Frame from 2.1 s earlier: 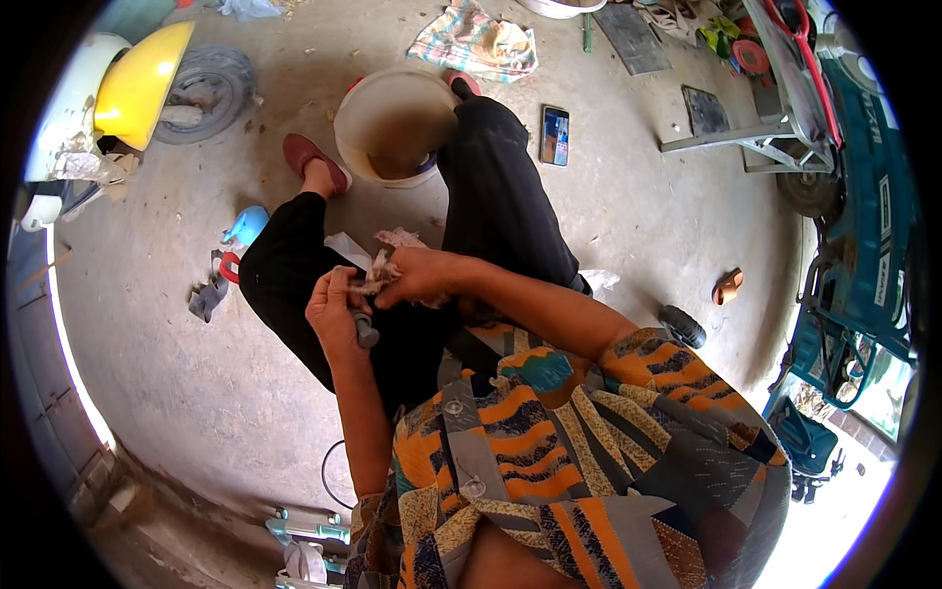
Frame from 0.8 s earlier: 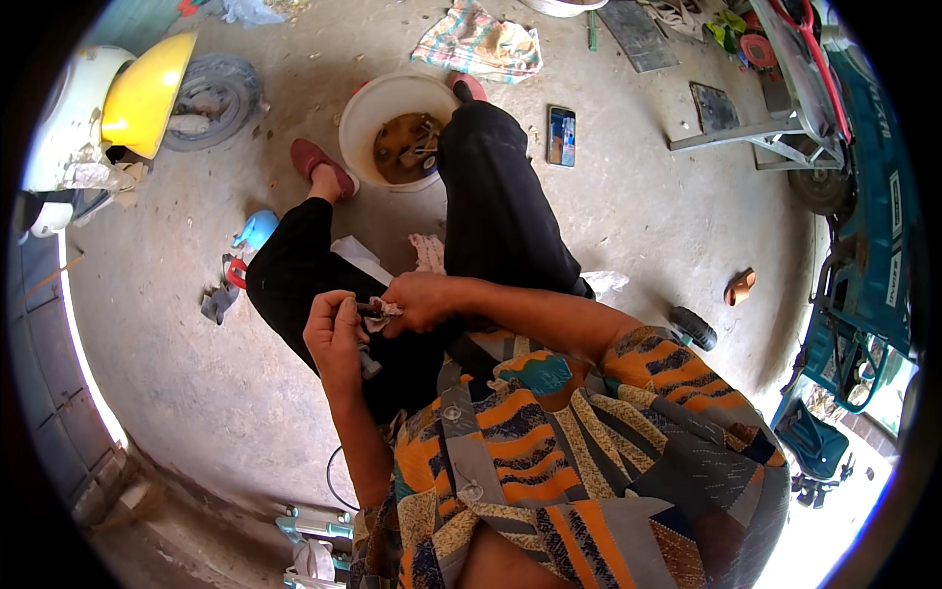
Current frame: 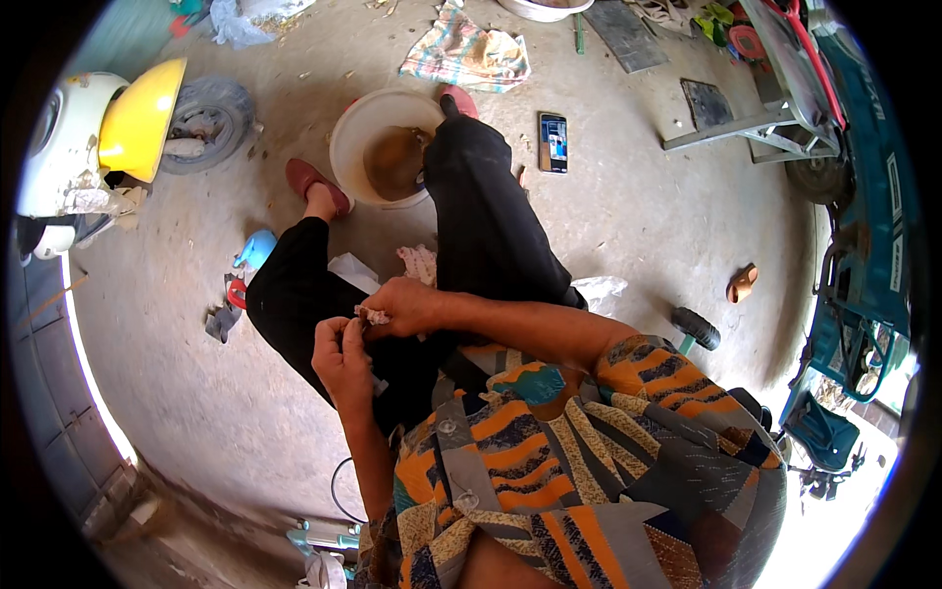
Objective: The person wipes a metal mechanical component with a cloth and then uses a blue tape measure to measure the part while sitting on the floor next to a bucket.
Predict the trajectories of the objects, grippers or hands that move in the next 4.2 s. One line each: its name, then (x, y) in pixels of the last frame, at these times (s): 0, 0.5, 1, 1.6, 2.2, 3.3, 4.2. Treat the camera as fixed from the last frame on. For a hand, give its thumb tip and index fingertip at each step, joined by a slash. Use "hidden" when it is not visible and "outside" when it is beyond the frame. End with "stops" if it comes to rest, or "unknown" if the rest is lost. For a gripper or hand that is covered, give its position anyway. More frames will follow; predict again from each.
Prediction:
left hand: (352, 319)/(354, 326) (337, 323)/(341, 327) (338, 319)/(342, 321) (345, 332)/(345, 328) (346, 336)/(345, 335) (340, 320)/(344, 322) (366, 332)/(366, 327)
right hand: (368, 337)/(368, 320) (367, 331)/(369, 318) (374, 318)/(364, 311) (376, 311)/(362, 303) (372, 311)/(365, 301) (379, 317)/(379, 309) (386, 323)/(379, 318)

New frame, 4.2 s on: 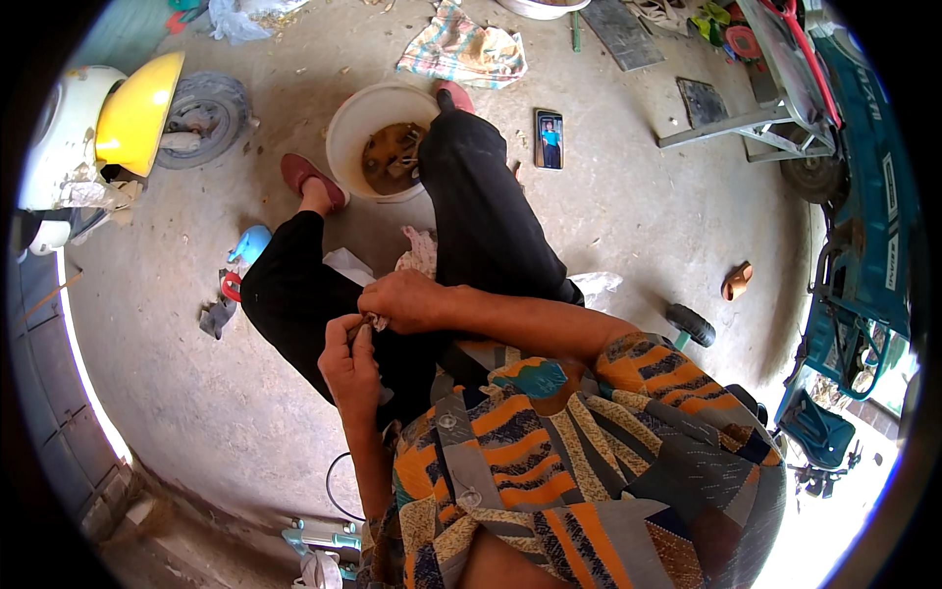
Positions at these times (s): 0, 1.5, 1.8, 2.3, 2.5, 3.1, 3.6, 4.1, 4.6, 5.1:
white cloth with red dashed pattern: (417, 258) (418, 251) (396, 252) (401, 284) (403, 275) (399, 266) (378, 275) (359, 261) (393, 270) (351, 289)
dark drill bit: (364, 321) (301, 334) (250, 369) (276, 356) hidden hidden hidden hidden hidden hidden
grey cylindrical metal component: (384, 395) (335, 419) (305, 438) (323, 400) (316, 383) (391, 352) (375, 360) (372, 364) (367, 368) (362, 373)
left hand: (361, 326)/(360, 321) (288, 365)/(296, 365) (248, 401)/(255, 398) (275, 360)/(270, 359) (271, 350)/(256, 349) (378, 289)/(380, 280) (344, 297)/(343, 281) (317, 307)/(314, 289) (433, 303)/(427, 308) (332, 295)/(336, 293)
right hand: (381, 317)/(374, 312) (378, 307)/(376, 298) (373, 305)/(377, 296) (387, 302)/(391, 294) (383, 298)/(388, 291) (371, 230)/(365, 254) (360, 256)/(366, 260) (377, 243)/(375, 233) (374, 282)/(356, 278) (369, 276)/(363, 269)

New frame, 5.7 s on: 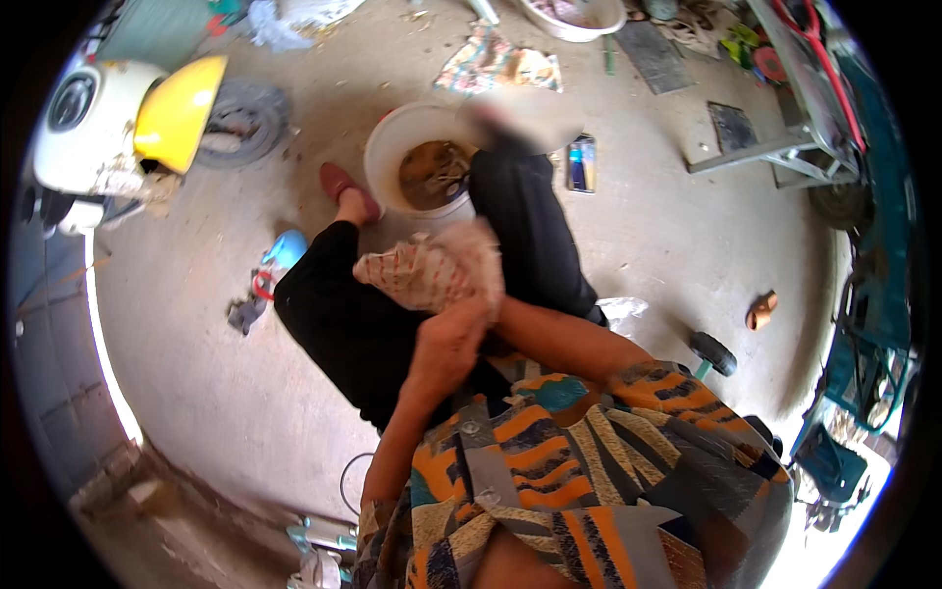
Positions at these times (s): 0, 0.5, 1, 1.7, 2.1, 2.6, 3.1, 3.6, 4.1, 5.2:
white cloth with red dashed pattern: (436, 268) (465, 285) (464, 282) (472, 284) (476, 282) (477, 280) (465, 288) stops
grey cylindrical metal component: (391, 342) (394, 313) (424, 279) (420, 296) (436, 302) (433, 290) hidden hidden hidden (427, 297)
left hand: (479, 316)/(486, 297) (352, 257)/(346, 240) (367, 281)/(374, 274) (409, 291)/(407, 298) (427, 291)/(421, 297) (427, 288)/(421, 297) (443, 288)/(429, 291) (447, 298)/(435, 292) (442, 306)/(434, 303) (426, 298)/(422, 303)
right hand: (409, 275)/(399, 265) (414, 295)/(408, 254) (412, 296)/(403, 274) (413, 314)/(417, 278) (433, 305)/(412, 272) (429, 303)/(421, 274) (422, 305)/(418, 282) (426, 298)/(413, 272) (431, 310)/(409, 269) (429, 315)/(406, 264)

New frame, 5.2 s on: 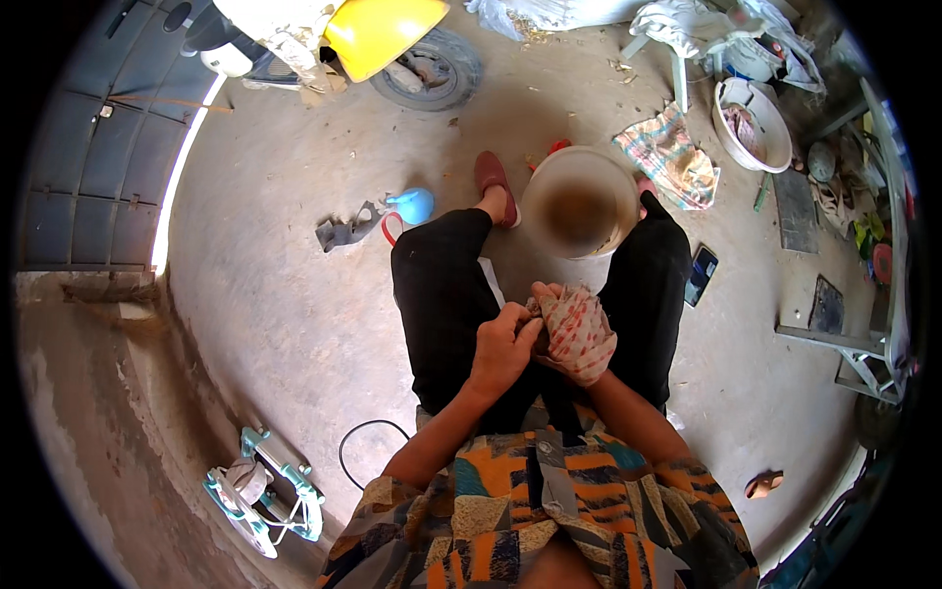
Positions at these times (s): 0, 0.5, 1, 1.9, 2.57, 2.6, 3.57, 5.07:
white cloth with red dashed pattern: (575, 333) (576, 330) (581, 325) (576, 331) (574, 329) (573, 328) (578, 323) (556, 329)
grey cylindrical metal component: (536, 321) (539, 316) (523, 308) (532, 322) (544, 326) (544, 326) (525, 342) (532, 347)
left hand: (536, 322)/(529, 324) (546, 340)/(541, 332) (496, 306)/(500, 302) (523, 322)/(521, 319) (526, 326)/(524, 326) (527, 327)/(526, 325) (503, 344)/(502, 342) (531, 344)/(524, 338)
right hand: (526, 337)/(536, 284) (528, 330)/(535, 291) (542, 286)/(543, 293) (540, 295)/(537, 313) (568, 271)/(528, 284) (568, 272)/(529, 285) (568, 307)/(533, 272) (522, 354)/(523, 305)

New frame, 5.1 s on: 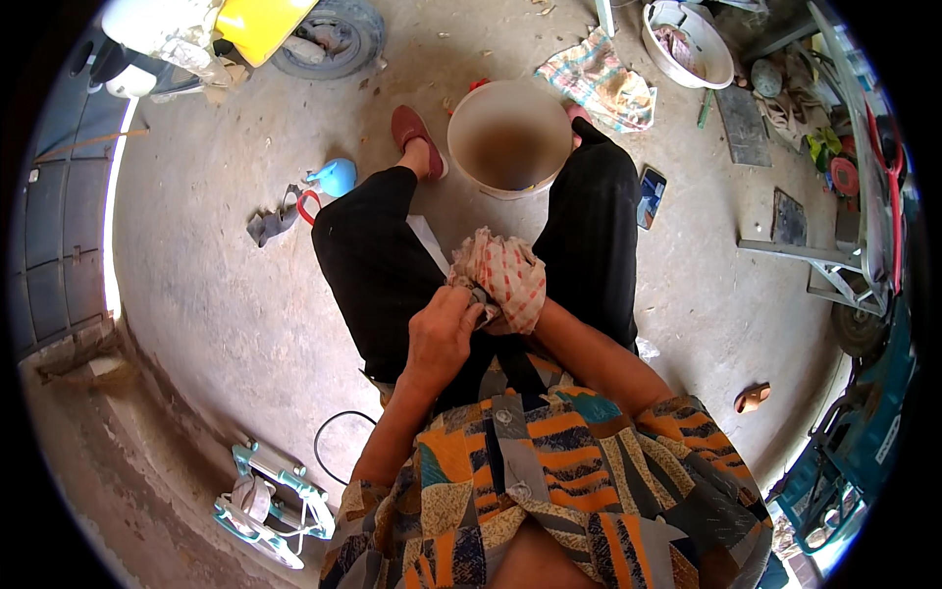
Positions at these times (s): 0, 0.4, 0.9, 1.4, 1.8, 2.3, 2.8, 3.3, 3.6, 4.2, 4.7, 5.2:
white cloth with red dashed pattern: (503, 277) (504, 276) (507, 274) (519, 272) (512, 272) (524, 264) (521, 268) (520, 267) (516, 272) (512, 335) (508, 330) (515, 268)
grey cylindrical metal component: (480, 302) (482, 301) (478, 295) (481, 290) (440, 303) (339, 304) hidden hidden hidden hidden hidden hidden
left hand: (476, 301)/(467, 296) (474, 297)/(469, 294) (470, 294)/(465, 292) (480, 290)/(473, 285) (412, 311)/(418, 306) (337, 310)/(332, 313) (354, 268)/(348, 261) (468, 221)/(461, 209) (492, 190)/(488, 175) (497, 186)/(501, 172) (495, 189)/(498, 173) (502, 175)/(489, 170)
right hand: (472, 310)/(463, 259) (471, 304)/(465, 255) (472, 300)/(471, 248) (478, 301)/(476, 258) (471, 267)/(482, 253) (483, 254)/(496, 246) (477, 265)/(498, 245) (485, 249)/(491, 245) (474, 280)/(490, 242) (559, 157)/(575, 156) (557, 161)/(571, 162) (531, 200)/(536, 196)

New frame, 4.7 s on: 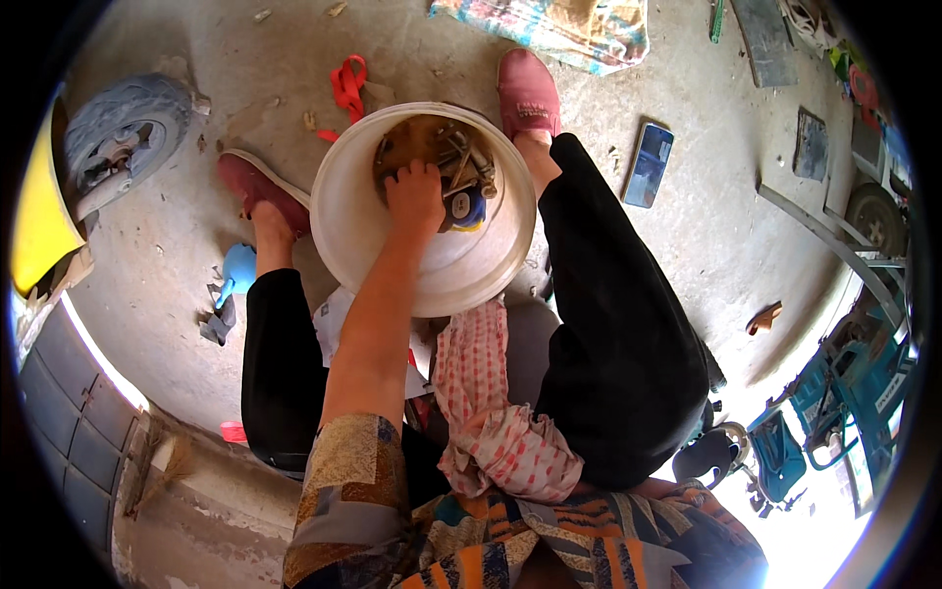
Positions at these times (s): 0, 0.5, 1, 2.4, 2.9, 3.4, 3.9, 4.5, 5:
white cloth with red dashed pattern: (497, 420) (487, 425) (497, 383) (439, 522) (451, 454) (438, 445) (430, 433) (422, 441) (436, 427)
flat rusty metal part: hidden (423, 190) (385, 424) hidden hidden hidden hidden (450, 490) (439, 457)
left hand: (429, 198)/(426, 175) (432, 212)/(410, 203) (384, 455)/(385, 436) (413, 494)/(421, 470) (459, 452)/(447, 437) (443, 447)/(452, 422) (467, 478)/(436, 447) (436, 485)/(451, 474) (472, 472)/(435, 452)
right hand: (507, 142)/(527, 129) (485, 322)/(491, 282) (432, 390)/(433, 358) (432, 530)/(400, 495) (453, 437)/(429, 424) (449, 410)/(438, 414) (418, 396)/(418, 403) (439, 418)/(404, 397) (426, 404)/(414, 409)

